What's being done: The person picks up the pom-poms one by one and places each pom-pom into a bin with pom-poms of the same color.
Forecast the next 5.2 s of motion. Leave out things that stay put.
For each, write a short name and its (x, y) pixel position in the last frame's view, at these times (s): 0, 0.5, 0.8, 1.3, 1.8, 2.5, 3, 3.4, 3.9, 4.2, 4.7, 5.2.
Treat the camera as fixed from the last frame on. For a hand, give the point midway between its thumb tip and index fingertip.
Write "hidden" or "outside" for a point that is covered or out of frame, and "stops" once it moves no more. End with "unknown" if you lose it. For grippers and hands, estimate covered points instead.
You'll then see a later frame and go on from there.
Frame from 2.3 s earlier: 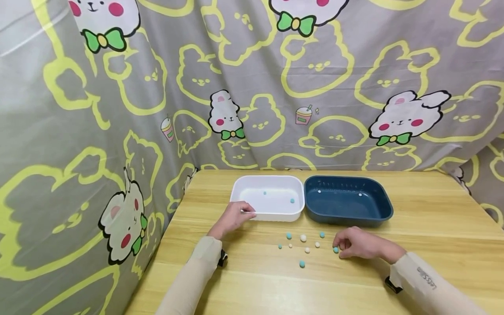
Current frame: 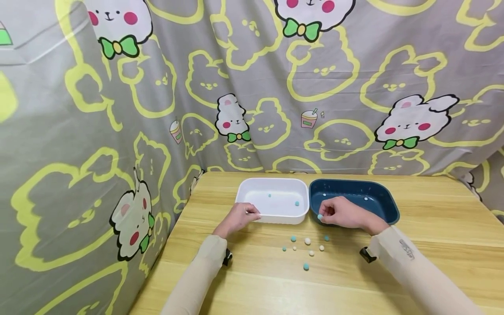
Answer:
light blue pom-pom: (320, 217) (310, 211) (306, 209) (299, 205) (297, 202) (296, 198) (295, 195) (293, 193) (291, 193) (294, 201) stops
right hand: (322, 221) (313, 215) (308, 213) (302, 209) (299, 205) (299, 200) (297, 198) (295, 196) (292, 195) (294, 194) (301, 199) (316, 212)

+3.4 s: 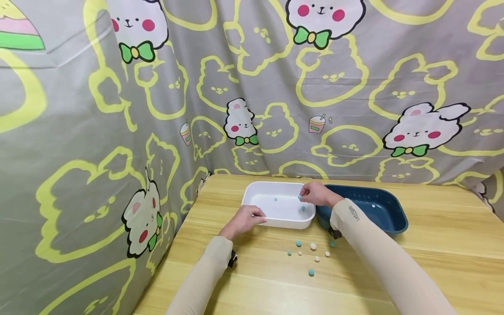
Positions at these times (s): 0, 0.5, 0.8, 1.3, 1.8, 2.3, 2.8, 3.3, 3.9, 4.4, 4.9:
right hand: (302, 200) (299, 199) (300, 198) (307, 203) (322, 217) (333, 226) (339, 232) (341, 239) (336, 247) stops

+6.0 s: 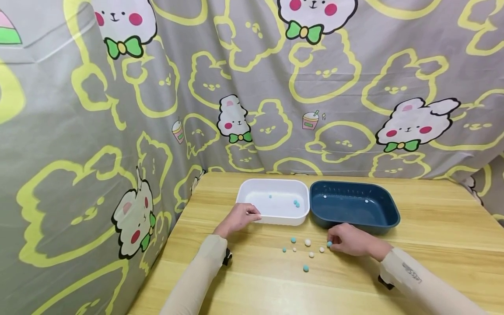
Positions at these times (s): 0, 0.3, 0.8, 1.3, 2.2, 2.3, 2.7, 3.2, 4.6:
light blue pom-pom: (329, 244) (329, 242) (324, 238) (319, 225) (308, 207) (306, 206) (302, 206) (296, 203) (297, 202)
right hand: (331, 249) (330, 247) (327, 243) (321, 230) (310, 212) (308, 210) (304, 209) (299, 206) (290, 196)

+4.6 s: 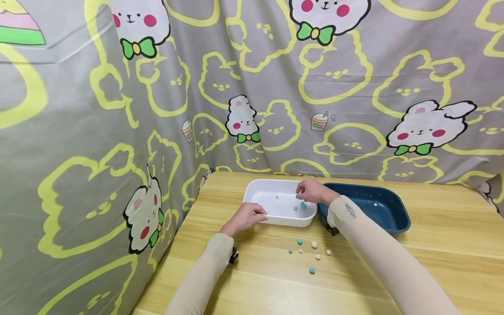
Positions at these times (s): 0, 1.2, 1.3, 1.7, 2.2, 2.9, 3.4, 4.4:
light blue pom-pom: (312, 270) (312, 270) (312, 270) (312, 270) (312, 270) (310, 270) (310, 270) (315, 261)
right hand: (297, 198) (316, 233) (317, 238) (318, 255) (312, 270) (311, 274) (311, 276) (318, 266)

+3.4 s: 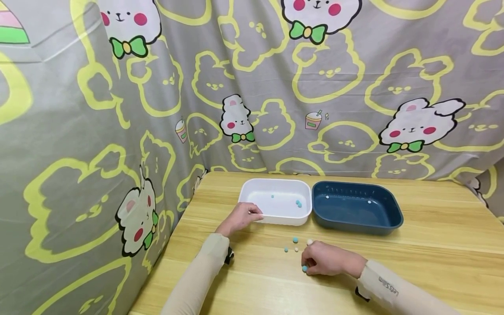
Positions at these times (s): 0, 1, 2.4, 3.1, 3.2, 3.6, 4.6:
light blue pom-pom: (305, 269) (310, 259) (309, 225) (302, 212) (300, 211) (296, 210) (296, 206)
right hand: (306, 274) (313, 264) (311, 230) (303, 216) (302, 216) (298, 214) (298, 209)

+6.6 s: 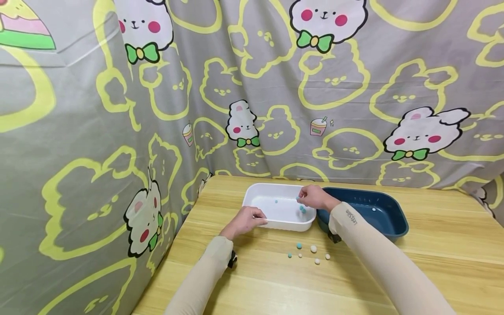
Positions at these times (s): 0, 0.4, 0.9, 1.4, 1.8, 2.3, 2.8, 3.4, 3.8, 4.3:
light blue pom-pom: (298, 199) (304, 218) stops
right hand: (300, 202) (299, 202) (306, 209) (304, 222) (305, 232) (305, 240) (302, 244) (299, 247) stops

